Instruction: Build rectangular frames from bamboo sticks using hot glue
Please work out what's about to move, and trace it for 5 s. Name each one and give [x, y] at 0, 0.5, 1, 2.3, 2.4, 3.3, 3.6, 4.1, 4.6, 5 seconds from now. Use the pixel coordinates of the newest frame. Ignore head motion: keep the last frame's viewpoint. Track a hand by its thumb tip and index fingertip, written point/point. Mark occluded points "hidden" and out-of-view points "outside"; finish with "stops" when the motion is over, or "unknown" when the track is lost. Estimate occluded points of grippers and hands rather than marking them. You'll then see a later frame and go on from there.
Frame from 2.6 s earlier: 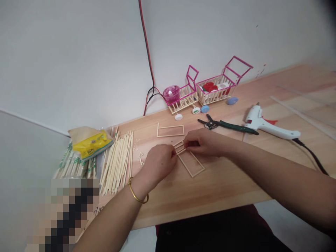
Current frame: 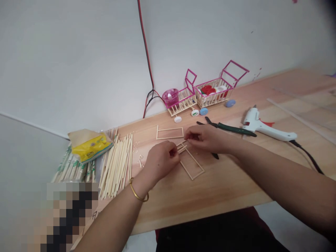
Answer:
short bamboo stick piece: [182, 148] [183, 144] [182, 145] [181, 156] [182, 156] [184, 154] [184, 153] [181, 152] [170, 145] [168, 136]
green-handled cutting pliers: [217, 126] [217, 126] [217, 126] [217, 126] [217, 126] [217, 126] [217, 126] [217, 126] [217, 126] [211, 133]
left hand: [176, 155]/[176, 157] [180, 150]/[178, 153] [180, 148]/[180, 149] [177, 157]/[180, 159] [177, 156]/[181, 159] [179, 156]/[180, 160] [179, 156]/[179, 160] [184, 154]/[186, 154] [175, 144]/[177, 145] [169, 139]/[171, 142]
right hand: [191, 142]/[186, 142] [190, 144]/[186, 143] [188, 142]/[188, 145] [187, 153]/[186, 155] [186, 153]/[185, 155] [193, 151]/[188, 153] [192, 152]/[190, 154] [191, 153]/[189, 154] [197, 128]/[198, 129] [205, 146]/[213, 126]

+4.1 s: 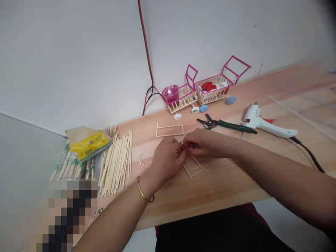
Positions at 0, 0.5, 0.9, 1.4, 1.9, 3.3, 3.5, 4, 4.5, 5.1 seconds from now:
short bamboo stick piece: [181, 149] [170, 143] [168, 133] [166, 133] [168, 135] [171, 134] [175, 135] [181, 144] [182, 154] [182, 155]
green-handled cutting pliers: [217, 124] [217, 124] [211, 130] [204, 118] [182, 133] [203, 127] [211, 129] [216, 126] stops
left hand: [184, 151]/[186, 151] [175, 141]/[178, 143] [169, 136]/[171, 139] [166, 133]/[168, 133] [173, 133]/[172, 134] [173, 136]/[174, 134] [174, 139]/[174, 133] [181, 147]/[180, 144] [176, 156]/[181, 158] [177, 155]/[182, 157]
right hand: [191, 150]/[190, 151] [197, 124]/[199, 125] [205, 143]/[214, 123] [208, 131]/[199, 115] [189, 144]/[178, 124] [204, 136]/[198, 124] [210, 136]/[208, 123] [187, 147]/[186, 149] [187, 152]/[188, 154] [187, 151]/[187, 153]

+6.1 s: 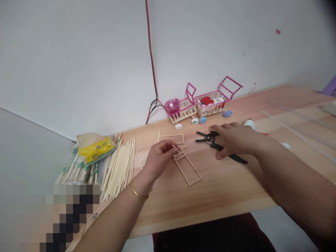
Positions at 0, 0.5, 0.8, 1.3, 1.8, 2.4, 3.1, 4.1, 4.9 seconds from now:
short bamboo stick piece: [176, 147] [172, 145] [172, 144] [187, 155] [176, 145] [178, 148] [179, 150] hidden [182, 148]
green-handled cutting pliers: [214, 140] [208, 138] [205, 131] [196, 145] [204, 130] [192, 146] [191, 148] [190, 147] [210, 135]
left hand: [179, 149]/[178, 147] [172, 145]/[169, 142] [171, 144]/[171, 140] [190, 156]/[189, 156] [178, 146]/[177, 146] [180, 149]/[181, 150] [182, 152]/[184, 151] [182, 150]/[183, 151] [182, 151]/[179, 147]
right hand: [218, 154]/[212, 130] [208, 145]/[208, 136] [207, 138]/[196, 132] [190, 157]/[185, 146] [198, 138]/[192, 125] [195, 155]/[186, 141] [196, 156]/[187, 142] [196, 151]/[194, 145] [191, 145]/[186, 141]

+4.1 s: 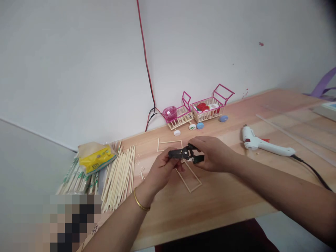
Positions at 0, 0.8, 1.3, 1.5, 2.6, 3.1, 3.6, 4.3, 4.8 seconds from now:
short bamboo stick piece: hidden [181, 154] [179, 167] [181, 169] [182, 168] [182, 169] [183, 168] [181, 170] [183, 168]
green-handled cutting pliers: [188, 153] [205, 141] stops
left hand: [180, 157]/[181, 158] [181, 157]/[178, 153] [177, 160]/[175, 161] [175, 167]/[178, 168] [176, 170]/[181, 172] [177, 170]/[180, 172] [171, 168]/[174, 169] [176, 169]/[177, 171] [172, 166]/[174, 167]
right hand: [195, 158]/[192, 151] [189, 151]/[184, 147] [185, 165]/[184, 168] [184, 167]/[185, 169] [188, 165]/[187, 167] [187, 166]/[187, 168] [192, 159]/[191, 163] [184, 168]/[183, 169] [187, 155]/[188, 157]

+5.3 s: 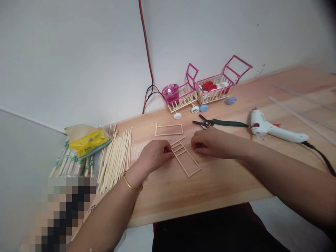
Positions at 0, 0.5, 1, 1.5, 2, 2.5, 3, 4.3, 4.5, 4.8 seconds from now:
left hand: [173, 154]/[171, 154] [160, 135]/[160, 136] [139, 140]/[138, 145] [128, 142]/[127, 143] [128, 137]/[126, 139] [172, 154]/[175, 156] [174, 158]/[175, 159] stops
right hand: [198, 148]/[198, 151] [200, 131]/[203, 134] [200, 133]/[201, 136] [198, 132]/[200, 133] [196, 133]/[198, 134] [193, 134]/[193, 135] [194, 149]/[192, 151] [193, 151]/[191, 153] stops

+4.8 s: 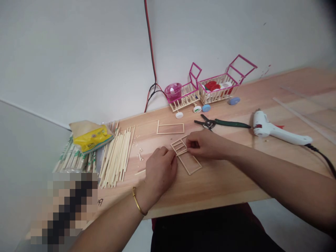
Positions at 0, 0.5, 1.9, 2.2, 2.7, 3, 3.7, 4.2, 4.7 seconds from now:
green-handled cutting pliers: [214, 124] [214, 124] [214, 124] [214, 124] [211, 126] [211, 126] [179, 134] [176, 141] [181, 145]
long bamboo stick: [160, 163] [160, 162] [156, 160] [153, 157] [159, 144] [152, 144] [143, 151] [156, 152] [162, 158]
left hand: [176, 157]/[176, 158] [177, 156]/[176, 158] [170, 154]/[173, 155] [165, 151]/[168, 152] [167, 139]/[168, 141] [162, 138]/[161, 140] [154, 138]/[154, 141] [166, 146]/[165, 146] [169, 153]/[163, 131]
right hand: [192, 150]/[192, 152] [192, 150]/[192, 152] [192, 140]/[191, 142] [201, 135]/[202, 137] [215, 144]/[217, 123] [219, 139]/[216, 121] [189, 148]/[179, 127] [189, 153]/[175, 129] [197, 159]/[176, 137]

